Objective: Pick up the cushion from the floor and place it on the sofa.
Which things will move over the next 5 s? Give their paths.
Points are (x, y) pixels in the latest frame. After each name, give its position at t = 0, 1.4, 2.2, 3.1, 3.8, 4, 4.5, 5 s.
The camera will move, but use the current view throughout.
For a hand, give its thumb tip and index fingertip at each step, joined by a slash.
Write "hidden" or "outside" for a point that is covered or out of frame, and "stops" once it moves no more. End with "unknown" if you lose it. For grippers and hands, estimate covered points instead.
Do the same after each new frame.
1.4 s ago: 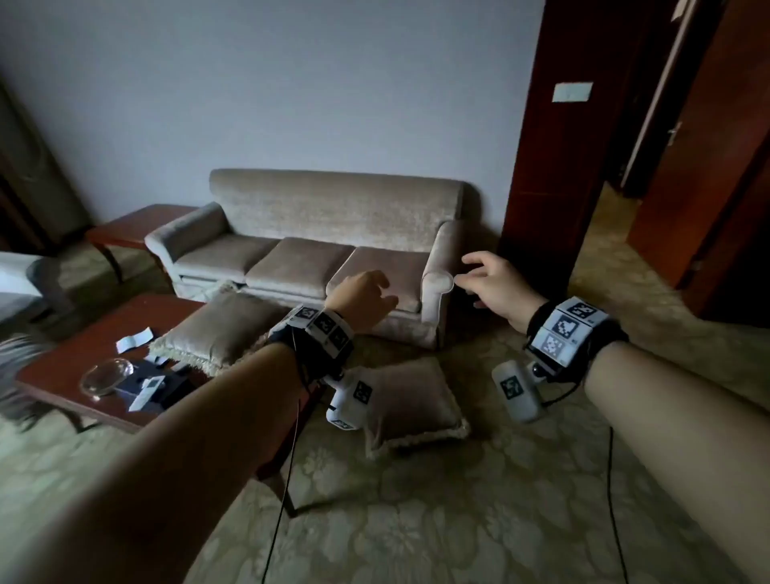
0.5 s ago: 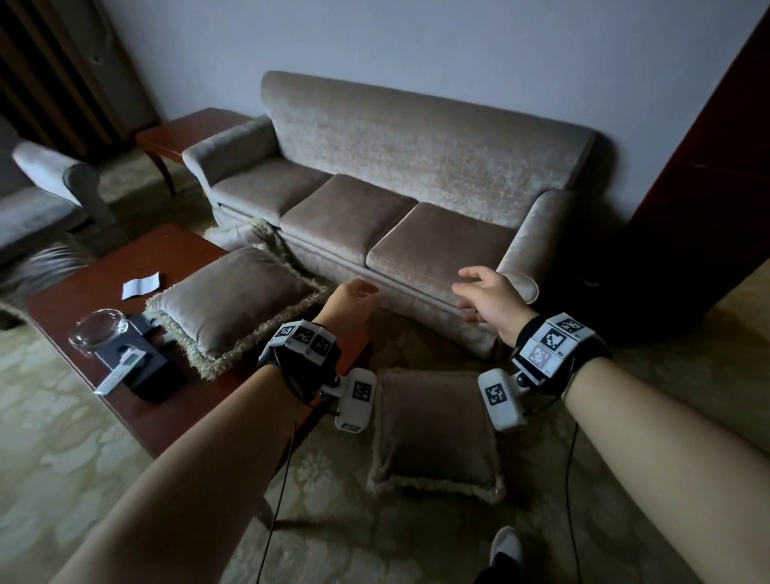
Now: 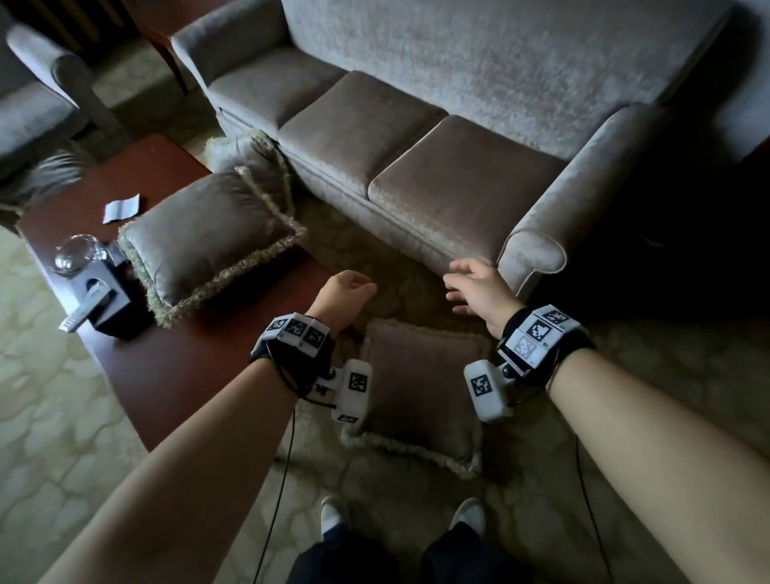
beige fringed velvet cushion: (420, 393) (417, 391) (420, 389) (420, 310) (444, 155) (465, 103) (459, 60) outside
left hand: (376, 284)/(374, 283) (383, 369)/(383, 378) (389, 368)/(386, 372) (365, 260)/(358, 266) (367, 81)/(354, 102) (387, 37)/(371, 67) (383, 43)/(380, 45) outside
right hand: (443, 275)/(446, 265) (455, 380)/(471, 385) (452, 378)/(463, 384) (486, 304)/(501, 311) (546, 144)/(553, 152) (561, 102)/(571, 102) (528, 63)/(551, 60) (534, 10)/(561, 14)

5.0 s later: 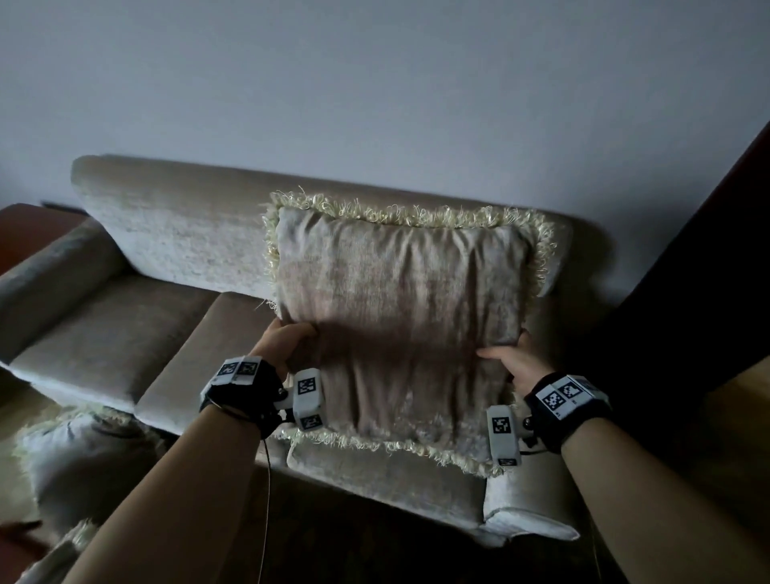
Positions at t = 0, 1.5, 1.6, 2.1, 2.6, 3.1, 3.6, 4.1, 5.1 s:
beige fringed velvet cushion: (401, 328) (424, 302) stops
left hand: (314, 336)/(312, 326) (378, 299)/(376, 298) (380, 298)/(377, 297) (375, 308)/(372, 309) (373, 311)/(373, 304) (387, 298)/(375, 281) (371, 301)/(353, 294) (383, 349)/(372, 332) (371, 366)/(366, 369)
right hand: (468, 353)/(489, 334) (461, 332)/(481, 323) (461, 332)/(481, 323) (465, 333)/(479, 326) (471, 333)/(480, 324) (451, 312)/(467, 294) (467, 325)/(485, 312) (437, 366)/(452, 347) (440, 383)/(454, 381)

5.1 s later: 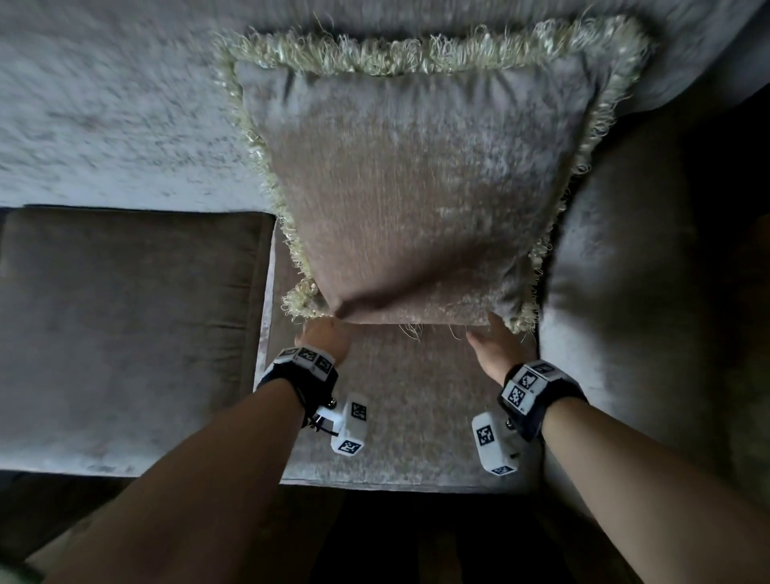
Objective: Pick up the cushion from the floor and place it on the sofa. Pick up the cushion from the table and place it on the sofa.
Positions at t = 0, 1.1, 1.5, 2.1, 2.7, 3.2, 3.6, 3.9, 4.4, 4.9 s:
left hand: (337, 324)/(330, 322) outside unknown
right hand: (469, 328)/(488, 311) outside outside outside outside outside outside outside outside unknown

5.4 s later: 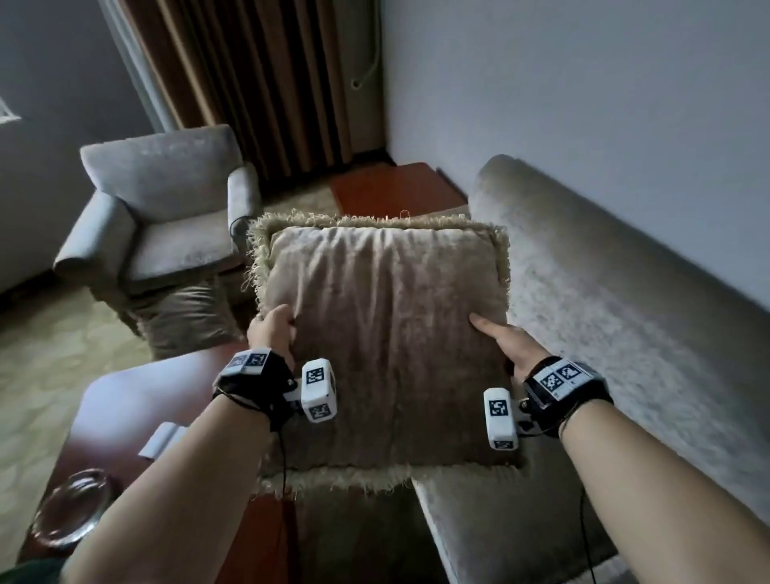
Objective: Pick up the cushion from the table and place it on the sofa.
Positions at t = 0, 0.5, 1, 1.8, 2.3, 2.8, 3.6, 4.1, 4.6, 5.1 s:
beige fringed velvet cushion: (385, 349) (563, 328) (597, 362) (620, 393) (617, 407) (608, 415) (613, 412) stops
left hand: (290, 316)/(289, 319) (507, 266)/(509, 265) (558, 282)/(557, 287) (545, 337)/(551, 328) (547, 347)/(550, 338) (544, 348)/(541, 341) (587, 347)/(599, 327) (531, 356)/(521, 342) (511, 380)/(508, 368) (511, 385)/(509, 373)
right hand: (462, 315)/(465, 328) (699, 332)/(682, 341) (685, 377)/(681, 381) (641, 425)/(653, 433) (623, 442)/(643, 456) (624, 449)/(645, 462) (629, 405)/(655, 394) (610, 479)/(643, 489) (574, 485)/(616, 504) (557, 491)/(597, 498)

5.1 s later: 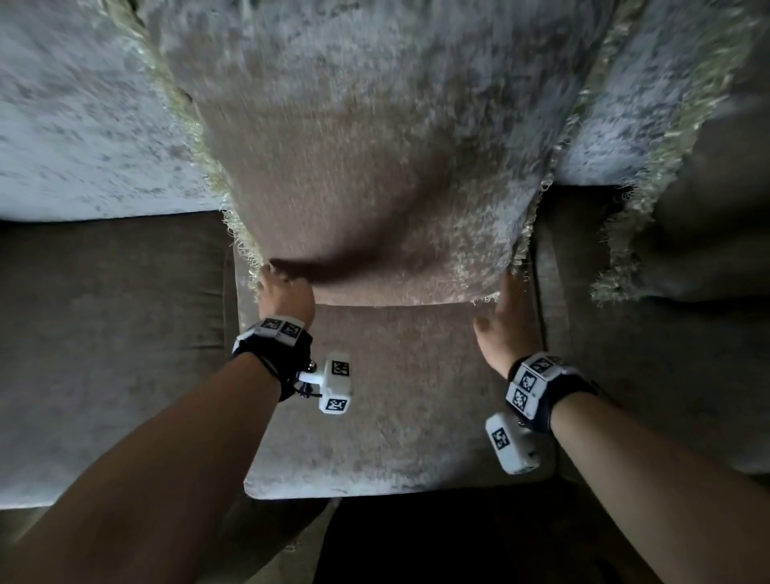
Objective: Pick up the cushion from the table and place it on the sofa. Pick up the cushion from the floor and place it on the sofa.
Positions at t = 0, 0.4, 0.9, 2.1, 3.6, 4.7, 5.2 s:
beige fringed velvet cushion: hidden hidden hidden outside (175, 531) outside outside
left hand: (300, 286)/(275, 271) (310, 310)/(307, 311) (284, 343)/(283, 340) outside (146, 566)/(147, 563) outside outside
right hand: (479, 314)/(508, 266) (468, 310)/(485, 269) (437, 328)/(446, 276) outside (174, 526)/(233, 480) (161, 552)/(174, 547) outside

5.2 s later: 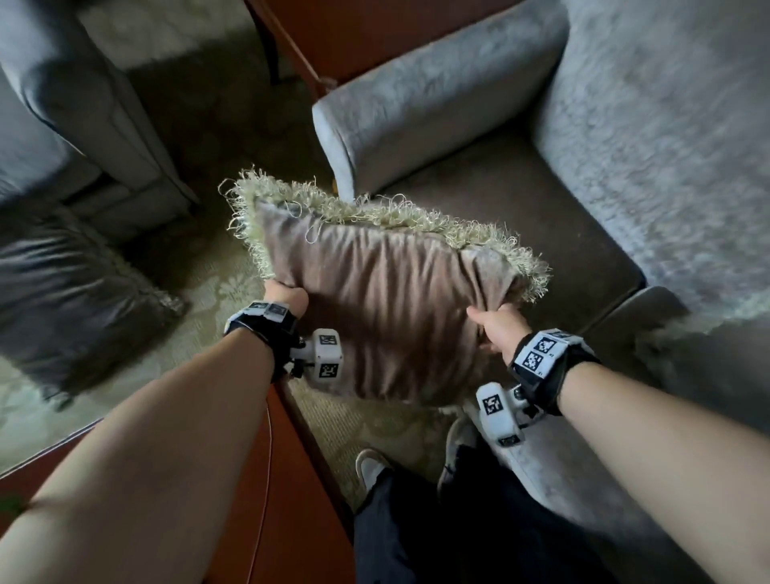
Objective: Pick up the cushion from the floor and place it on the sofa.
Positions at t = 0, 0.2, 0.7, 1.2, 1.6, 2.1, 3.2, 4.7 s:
beige fringed velvet cushion: (387, 307) (412, 262) (642, 29) (746, 7) (697, 37) (654, 104) (630, 146) (630, 146)
left hand: (296, 296)/(287, 291) (301, 249)/(294, 244) outside outside outside (608, 21)/(604, 29) (603, 44)/(588, 55) (532, 120)/(527, 92)
right hand: (468, 305)/(480, 310) (524, 240)/(536, 247) outside outside outside (762, 131)/(767, 152) (769, 181)/(744, 194) (598, 247)/(641, 239)

